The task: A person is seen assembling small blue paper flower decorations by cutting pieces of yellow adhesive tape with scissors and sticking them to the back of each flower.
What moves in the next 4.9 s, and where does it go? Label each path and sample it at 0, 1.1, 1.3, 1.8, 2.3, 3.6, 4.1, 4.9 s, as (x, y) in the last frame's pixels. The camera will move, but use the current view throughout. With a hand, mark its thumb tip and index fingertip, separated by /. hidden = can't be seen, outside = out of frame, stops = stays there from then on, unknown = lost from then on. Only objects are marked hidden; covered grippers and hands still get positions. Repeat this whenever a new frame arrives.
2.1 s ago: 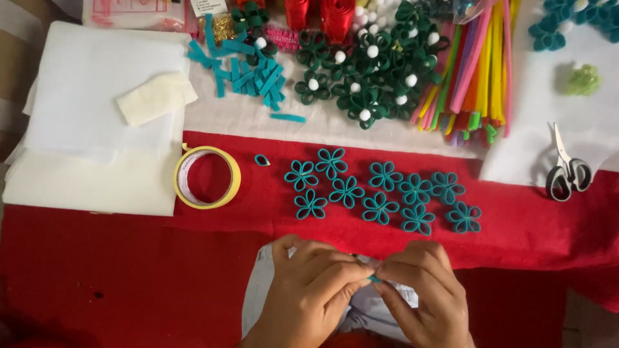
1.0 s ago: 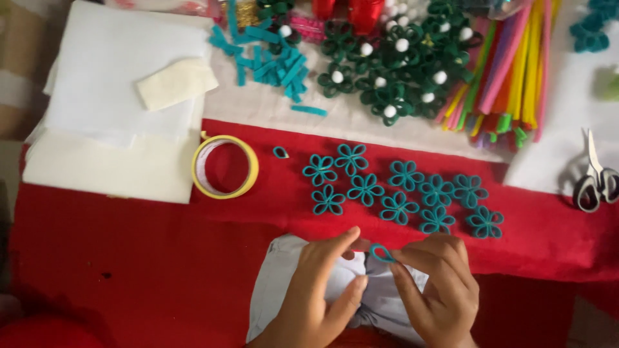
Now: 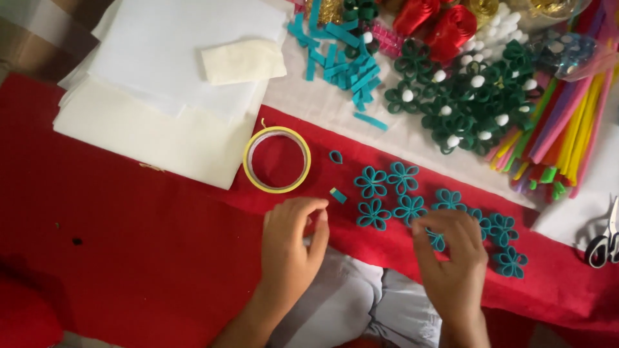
yellow tape roll: (277, 159) (277, 159) (277, 159) (277, 159) (277, 159) (292, 165) (408, 258) outside
black-handled scissors: (607, 237) (607, 237) (607, 237) (607, 237) (607, 237) (607, 237) (607, 237) outside
teal petal loop: (338, 195) (351, 206) (353, 200) hidden hidden (353, 168) stops
left hand: (326, 221)/(326, 203) (342, 218)/(344, 196) (348, 213)/(347, 192) (337, 193)/(335, 169) (339, 197)/(340, 170) (318, 187)/(268, 131) (400, 292)/(373, 201) outside/(520, 321)
right hand: (416, 232)/(418, 225) (362, 221)/(356, 211) (365, 214)/(361, 202) (364, 167)/(358, 161) (360, 167)/(353, 159) (570, 275)/(609, 271) (589, 274)/(615, 269) (604, 256)/outside

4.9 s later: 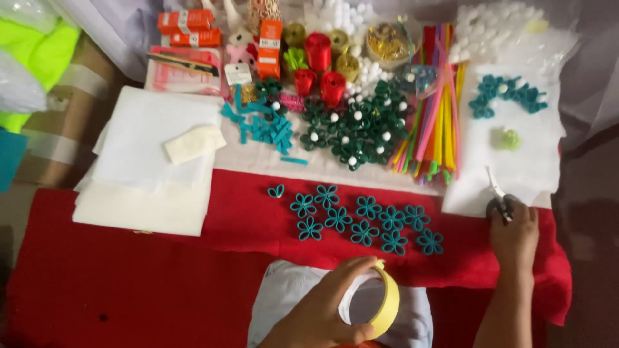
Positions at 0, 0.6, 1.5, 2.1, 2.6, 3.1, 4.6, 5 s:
yellow tape roll: (368, 301) (344, 272) (376, 297) (384, 288) (377, 287) (263, 204) (217, 199) (217, 199)
black-handled scissors: (500, 198) (466, 220) (432, 284) (434, 282) (429, 279) (414, 254) (422, 234) (495, 203)
small piece of yellow tape: hidden hidden hidden hidden hidden (396, 219) (318, 199) (251, 183)
left hand: (371, 332)/(377, 263) (340, 302)/(349, 228) (375, 345)/(392, 255) (381, 321)/(405, 246) (375, 318)/(401, 245) (281, 213)/(261, 178) (315, 207)/(315, 200) (260, 198)/(250, 183)
right hand: (495, 214)/(507, 201) (464, 234)/(459, 221) (453, 335)/(414, 285) (451, 324)/(432, 290) (439, 308)/(433, 291) (415, 285)/(403, 235) (420, 248)/(414, 223) (492, 220)/(496, 219)

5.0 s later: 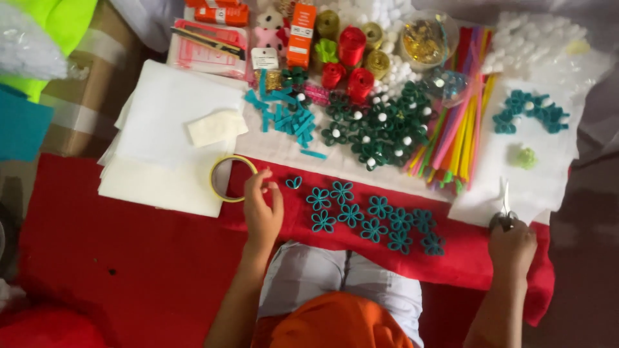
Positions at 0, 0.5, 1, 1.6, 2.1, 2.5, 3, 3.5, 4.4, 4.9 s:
teal petal strip: hidden hidden hidden (294, 133) (330, 186) (363, 216) (379, 242) (387, 242) (400, 248) (396, 249)
flat teal strip: hidden hidden hidden (286, 143) (288, 164) stops
small piece of yellow tape: (268, 171) (264, 182) (263, 181) (262, 181) (268, 182) (348, 199) (369, 209) (386, 219) (396, 231) hidden
left hand: (276, 187)/(268, 172) (267, 194)/(261, 185) (262, 191)/(262, 184) (260, 191)/(261, 185) (267, 192)/(268, 185) (351, 228)/(347, 202) (372, 245)/(369, 210) (379, 254)/(384, 219) (389, 259)/(396, 226) (387, 259)/(387, 227)
right hand: (501, 226)/(504, 226) (498, 198)/(505, 193) (304, 137)/(295, 122) (312, 130)/(308, 126) (338, 190)/(340, 186) (373, 242)/(375, 234) (384, 261)/(384, 249) (394, 250)/(395, 239) (407, 238)/(403, 221) (411, 254)/(439, 210)

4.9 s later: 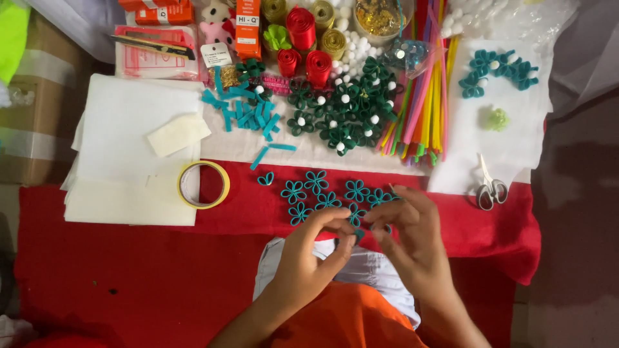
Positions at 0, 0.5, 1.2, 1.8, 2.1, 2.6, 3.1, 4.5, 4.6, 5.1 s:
teal petal strip: (358, 234) (358, 239) (355, 239) (356, 241) (356, 242) (356, 244) (359, 244) (343, 230) (335, 231) (287, 207)
left hand: (351, 245)/(346, 212) (359, 258)/(356, 223) (357, 250)/(356, 239) (357, 251)/(357, 241) (356, 253)/(357, 241) (356, 254)/(358, 243) (352, 252)/(355, 239) (331, 245)/(332, 228) (323, 243)/(324, 231) (259, 208)/(257, 201)
right hand: (375, 236)/(398, 188) (368, 247)/(394, 203) (370, 244)/(391, 208) (371, 250)/(374, 244) (369, 250)/(371, 240) (367, 247)/(383, 232) (364, 253)/(367, 242) (351, 236)/(356, 228) (343, 237)/(346, 229) (348, 224)/(345, 210)

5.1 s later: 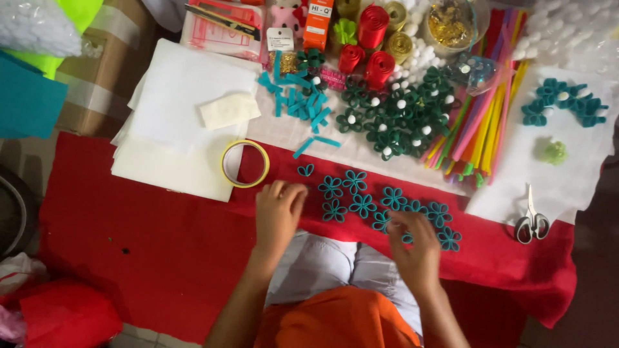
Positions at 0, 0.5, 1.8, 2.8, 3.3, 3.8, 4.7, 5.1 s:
yellow tape roll: (245, 163) (245, 163) (245, 163) (248, 162) (365, 225) (390, 293) (390, 250) (390, 268)
black-handled scissors: (531, 217) (531, 217) (533, 220) (536, 229) (439, 249) (452, 259) (490, 206) (482, 225)
teal petal strip: (337, 199) (300, 177) (310, 177) stops
left hand: (303, 196)/(303, 189) (300, 183)/(298, 177) (309, 186)/(297, 166) (275, 174)/(243, 137) (375, 269)/(362, 180) (379, 346)/(416, 248) (381, 288)/(423, 213) (372, 314)/(422, 238)
right hand: (391, 229)/(391, 214) (439, 221)/(440, 212) (512, 232)/(531, 227) (521, 240)/(522, 236) (428, 258)/(432, 229) (416, 276)/(412, 255) (458, 214)/(454, 206) (446, 235)/(442, 231)

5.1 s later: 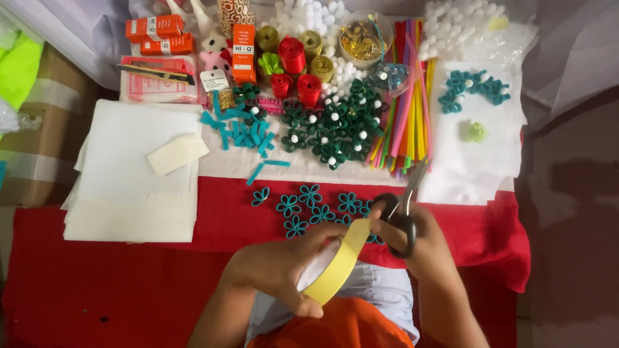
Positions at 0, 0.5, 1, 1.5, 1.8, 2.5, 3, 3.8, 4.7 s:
yellow tape roll: (327, 268) (321, 257) (320, 266) (323, 268) (321, 271) (314, 278) (314, 279) (316, 278) (300, 287)
black-handled scissors: (401, 211) (438, 210) (383, 258) (387, 251) (384, 257) (385, 263) (386, 264) (385, 263) (402, 258)
left hand: (312, 313)/(348, 233) (311, 287)/(343, 224) (318, 294)/(340, 223) (323, 297)/(346, 228) (319, 305)/(339, 229) (309, 312)/(343, 235) (309, 313)/(345, 239) (310, 316)/(345, 239) (307, 320)/(336, 237)
right hand: (375, 227)/(373, 224) (419, 230)/(417, 205) (376, 297)/(391, 249) (372, 290)/(388, 250) (374, 292)/(378, 267) (377, 294)/(378, 281) (379, 294)/(382, 283) (388, 289)/(376, 279) (423, 285)/(419, 268)

